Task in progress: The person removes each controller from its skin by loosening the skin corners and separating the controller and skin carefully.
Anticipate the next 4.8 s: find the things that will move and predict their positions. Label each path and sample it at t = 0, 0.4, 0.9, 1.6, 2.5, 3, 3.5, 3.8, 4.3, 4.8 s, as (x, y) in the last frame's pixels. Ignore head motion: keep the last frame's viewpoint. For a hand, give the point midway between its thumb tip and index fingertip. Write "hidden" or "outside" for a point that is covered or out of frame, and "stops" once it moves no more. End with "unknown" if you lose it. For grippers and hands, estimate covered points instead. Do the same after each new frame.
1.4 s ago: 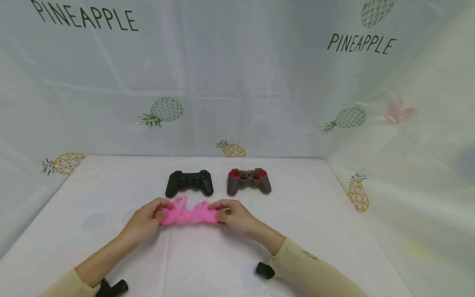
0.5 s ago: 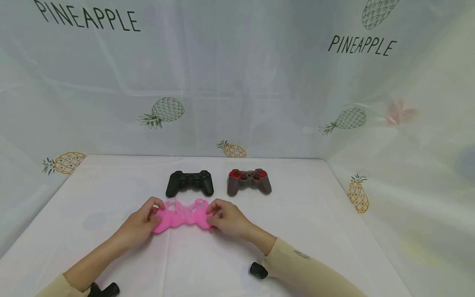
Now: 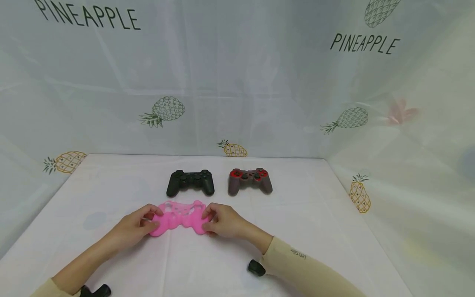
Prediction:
left hand: (159, 223) (158, 225) (161, 225) (184, 195) (234, 178) (234, 173) (235, 173) (237, 175) (238, 175) (240, 176)
right hand: (202, 227) (202, 228) (208, 226) (239, 195) (270, 171) (266, 173) (265, 172) (264, 173) (266, 174) (267, 177)

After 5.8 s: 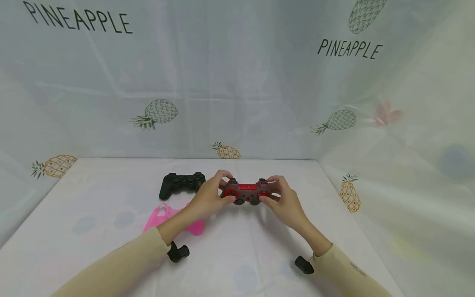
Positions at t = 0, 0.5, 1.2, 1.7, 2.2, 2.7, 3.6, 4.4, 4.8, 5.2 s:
red game controller: (246, 191) (243, 199) (240, 206) (240, 210) (240, 216) (239, 220) (234, 229) (235, 231) (237, 229) (239, 224)
translucent gray controller skin: (246, 195) (243, 204) (240, 213) (240, 217) (240, 223) (239, 227) (235, 235) (235, 238) (237, 235) (239, 230)
left hand: (234, 190) (234, 200) (231, 209) (230, 211) (231, 216) (231, 218) (225, 233) (226, 232) (227, 229) (230, 227)
right hand: (265, 193) (260, 200) (255, 204) (256, 205) (257, 215) (255, 218) (255, 223) (263, 233) (265, 236) (265, 227)

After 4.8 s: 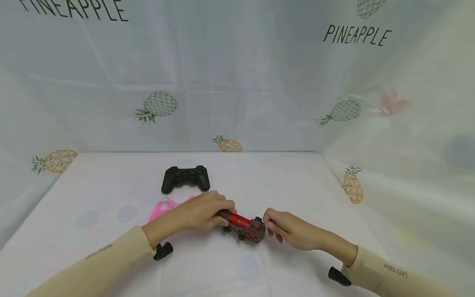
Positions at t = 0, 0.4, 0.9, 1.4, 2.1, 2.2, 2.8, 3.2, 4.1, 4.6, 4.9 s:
red game controller: (240, 224) (242, 219) (243, 213) (243, 213) (243, 212) (245, 212) (245, 211) (245, 208) stops
translucent gray controller skin: (240, 229) (242, 224) (243, 218) (243, 218) (244, 217) (245, 217) (245, 216) (245, 213) stops
left hand: (230, 224) (232, 222) (236, 217) (236, 217) (235, 215) (236, 215) (236, 214) (236, 212) (237, 210) stops
right hand: (268, 230) (268, 221) (264, 209) (263, 211) (270, 213) (272, 215) (270, 215) (270, 207) (270, 208) (275, 211) (276, 215)

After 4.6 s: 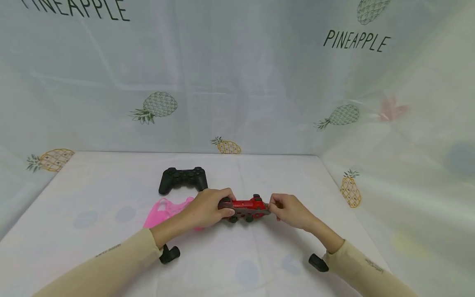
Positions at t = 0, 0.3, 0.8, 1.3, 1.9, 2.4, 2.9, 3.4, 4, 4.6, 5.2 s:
red game controller: (243, 207) (244, 207) (243, 207) (242, 208) (241, 213) (240, 216) (237, 221) (236, 223) (237, 222) (241, 218) (240, 213)
translucent gray controller skin: (245, 212) (245, 212) (244, 212) (240, 214) (237, 218) (231, 222) (226, 226) (224, 229) (224, 227) (233, 223) (234, 219)
left hand: (235, 211) (235, 210) (234, 212) (235, 213) (235, 219) (234, 214) (228, 221) (226, 224) (227, 217) (223, 212) (220, 211)
right hand: (274, 213) (274, 217) (270, 215) (248, 204) (245, 219) (245, 222) (244, 225) (244, 227) (245, 226) (247, 223) (247, 219)

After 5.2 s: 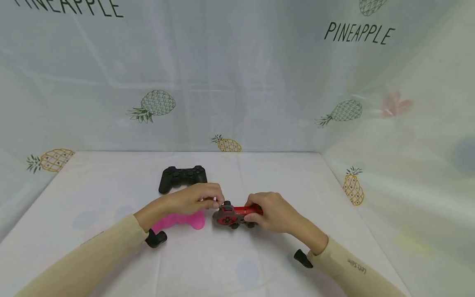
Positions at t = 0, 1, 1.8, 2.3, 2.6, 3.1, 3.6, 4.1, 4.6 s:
left hand: (219, 211) (232, 207) (230, 209) (230, 211) (230, 212) (230, 211) (222, 212) (212, 214) (216, 208)

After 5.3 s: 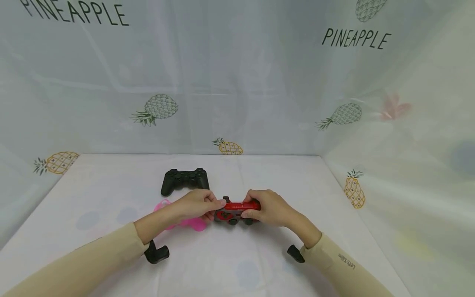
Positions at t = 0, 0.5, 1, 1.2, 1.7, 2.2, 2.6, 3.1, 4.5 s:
red game controller: (238, 209) (239, 210) (239, 211) (239, 209) (239, 206) (239, 205) (239, 204) (239, 204) (242, 198)
left hand: (221, 208) (220, 214) (215, 213) (213, 213) (210, 215) (213, 211) (216, 208) (220, 207) (229, 201)
right hand: (244, 215) (244, 216) (245, 217) (246, 216) (245, 213) (245, 210) (245, 209) (246, 205) (252, 195)

